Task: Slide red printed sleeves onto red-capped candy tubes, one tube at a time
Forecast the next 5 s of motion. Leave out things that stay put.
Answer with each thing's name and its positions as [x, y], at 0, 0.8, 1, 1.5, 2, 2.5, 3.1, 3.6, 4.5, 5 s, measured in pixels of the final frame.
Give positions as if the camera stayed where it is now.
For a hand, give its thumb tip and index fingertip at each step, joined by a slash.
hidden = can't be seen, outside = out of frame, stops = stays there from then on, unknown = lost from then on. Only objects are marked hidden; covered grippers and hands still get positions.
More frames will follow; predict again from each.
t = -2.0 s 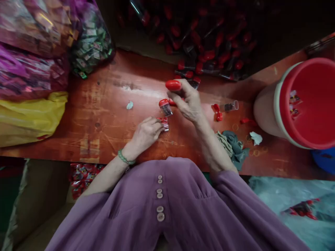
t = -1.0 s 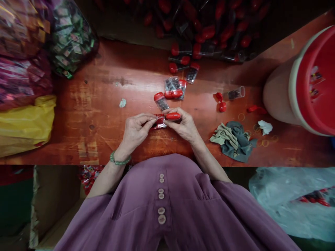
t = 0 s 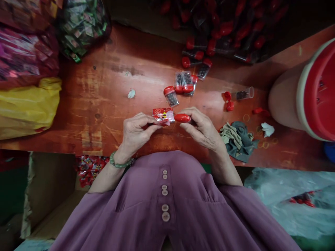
red-capped candy tube: [184, 119] [174, 128] [172, 128] [174, 125] [169, 121] [168, 118] [164, 119] [160, 117] [155, 109] [153, 113]
red printed sleeve: [162, 122] [164, 128] [163, 128] [154, 124] [153, 116] [153, 112] [143, 108] [147, 100] [147, 98] [150, 110]
left hand: [163, 125]/[161, 125] [166, 129]/[165, 130] [168, 131]/[168, 129] [164, 124]/[165, 121] [163, 120]/[163, 123] [166, 118]/[165, 123] [157, 112]/[158, 112] [157, 105]/[160, 106] [153, 105]/[157, 110] [157, 111]/[162, 114]
right hand: [181, 124]/[175, 117] [172, 131]/[165, 125] [169, 131]/[162, 127] [168, 129]/[166, 124] [164, 119]/[165, 119] [168, 119]/[166, 114] [161, 124]/[162, 119] [159, 123]/[158, 116] [156, 115]/[160, 108] [154, 121]/[160, 116]

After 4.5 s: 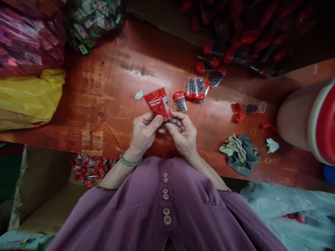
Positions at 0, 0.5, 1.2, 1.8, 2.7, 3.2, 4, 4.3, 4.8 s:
red printed sleeve: [158, 104] [159, 116] hidden hidden hidden hidden hidden hidden hidden
red-capped candy tube: [180, 102] [180, 102] [180, 102] [180, 102] [208, 114] [218, 110] [205, 124] [197, 132] [183, 140]
red printed sleeve: hidden hidden hidden hidden [176, 121] [177, 122] [174, 126] [175, 131] [171, 139]
stack of flat red sleeves: hidden hidden [169, 122] [177, 123] [177, 123] [178, 123] [174, 120] stops
left hand: [165, 114]/[167, 117] [169, 120]/[171, 122] [99, 168]/[88, 156] [170, 128]/[176, 124] [170, 126]/[172, 128] [174, 124]/[172, 127] [174, 125]/[172, 126] [180, 133]/[176, 133] [175, 139]/[175, 139]
right hand: [166, 124]/[169, 114] [162, 129]/[168, 122] [177, 129]/[171, 124] [178, 123]/[177, 122] [212, 118]/[211, 100] [206, 121]/[221, 93] [203, 129]/[199, 114] [195, 136]/[190, 124] [183, 143]/[173, 134]

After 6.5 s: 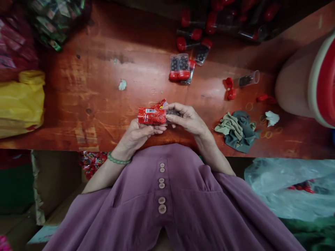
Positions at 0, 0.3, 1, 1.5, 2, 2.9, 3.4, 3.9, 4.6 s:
red-capped candy tube: [169, 114] [164, 114] [157, 111] [156, 109] [154, 104] [153, 105] hidden hidden hidden
red printed sleeve: [152, 116] [145, 109] [134, 102] [130, 94] [131, 87] [147, 102] hidden hidden hidden
crumpled grey-green rag: [237, 130] [237, 130] [237, 130] [237, 130] [237, 130] [237, 130] [237, 130] [240, 128] [246, 129]
left hand: [155, 126]/[160, 120] [160, 115]/[157, 118] [149, 108]/[150, 106] [149, 98]/[151, 97] [145, 94]/[150, 94] [155, 110]/[161, 113] unknown
right hand: [165, 117]/[161, 112] [159, 115]/[155, 107] [158, 114]/[153, 107] [151, 114]/[151, 108] [152, 109]/[152, 103] [152, 119]/[160, 109] [161, 138]/[161, 129] [229, 127]/[226, 121] [234, 127]/[228, 123]

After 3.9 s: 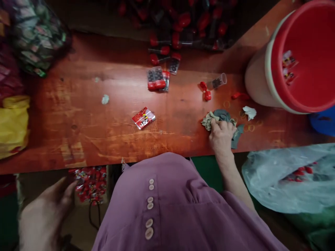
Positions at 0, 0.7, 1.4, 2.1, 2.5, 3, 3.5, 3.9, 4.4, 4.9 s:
red-capped candy tube: [159, 78] [159, 78] [159, 78] [161, 92] [162, 97] [166, 96] [159, 114] [156, 120] [152, 113] [156, 106]
red printed sleeve: hidden hidden hidden hidden [145, 114] [146, 116] [144, 118] [146, 120] [136, 117] [140, 110]
left hand: [80, 180]/[87, 174] [208, 125]/[210, 123] [150, 122]/[148, 113] [149, 121]/[150, 117] [147, 119]/[148, 120] [146, 115]/[147, 118] [149, 121]/[148, 118] [150, 123]/[152, 119] [146, 118]/[147, 114] [139, 111]/[134, 95]
right hand: [212, 126]/[210, 121] [216, 126]/[211, 123] [164, 84]/[159, 78] [162, 90]/[154, 87] [166, 97]/[156, 91] [162, 103]/[159, 92] [158, 119]/[151, 112] [155, 125]/[145, 119] [149, 119]/[143, 116] [149, 112]/[149, 106]

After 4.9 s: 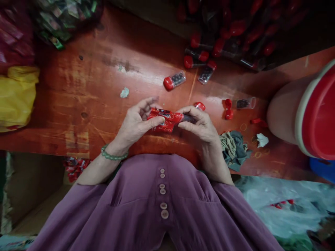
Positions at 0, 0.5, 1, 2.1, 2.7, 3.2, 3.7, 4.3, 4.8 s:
red-capped candy tube: [184, 119] [191, 112] [177, 114] [168, 113] [170, 114] [162, 110] [161, 108] [154, 107] hidden
red printed sleeve: [165, 119] [174, 106] [160, 107] [151, 92] [148, 100] [146, 90] [152, 100] [146, 100] hidden
left hand: [166, 121]/[162, 99] [174, 130]/[166, 105] [168, 113]/[166, 112] [165, 103]/[164, 104] [171, 106]/[168, 104] [154, 100]/[159, 103] [159, 102]/[162, 110] [164, 108]/[162, 107] unknown
right hand: [177, 125]/[175, 116] [184, 116]/[184, 108] [170, 120]/[168, 111] [171, 115]/[167, 103] [166, 118]/[170, 99] [165, 116]/[163, 104] [165, 114]/[167, 102] [160, 109]/[166, 103] [174, 111]/[174, 108]

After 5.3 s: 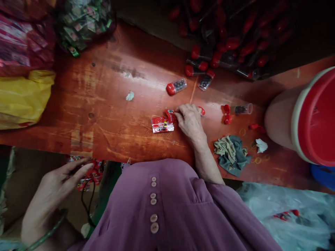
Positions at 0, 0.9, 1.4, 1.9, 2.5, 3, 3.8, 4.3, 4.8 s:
red-capped candy tube: [201, 112] [201, 112] [201, 112] [201, 112] [195, 115] [202, 115] [178, 129] [175, 132] [176, 129]
red printed sleeve: [171, 115] [164, 122] [165, 126] [167, 124] [166, 124] [161, 125] [164, 132] [162, 135] [159, 129]
left hand: [93, 171]/[92, 160] [158, 119]/[161, 120] [147, 119]/[153, 116] [168, 134]/[164, 135] [173, 131]/[169, 129] [169, 131]/[164, 127] [170, 136]/[170, 132] [168, 137]/[170, 139] [162, 131]/[167, 124]
right hand: [177, 113]/[175, 114] [171, 119]/[170, 117] [177, 122]/[170, 123] [181, 131]/[171, 130] [189, 111]/[202, 101] [203, 114]/[204, 103] [176, 136]/[169, 126] [173, 138]/[165, 132] [173, 126]/[170, 123]

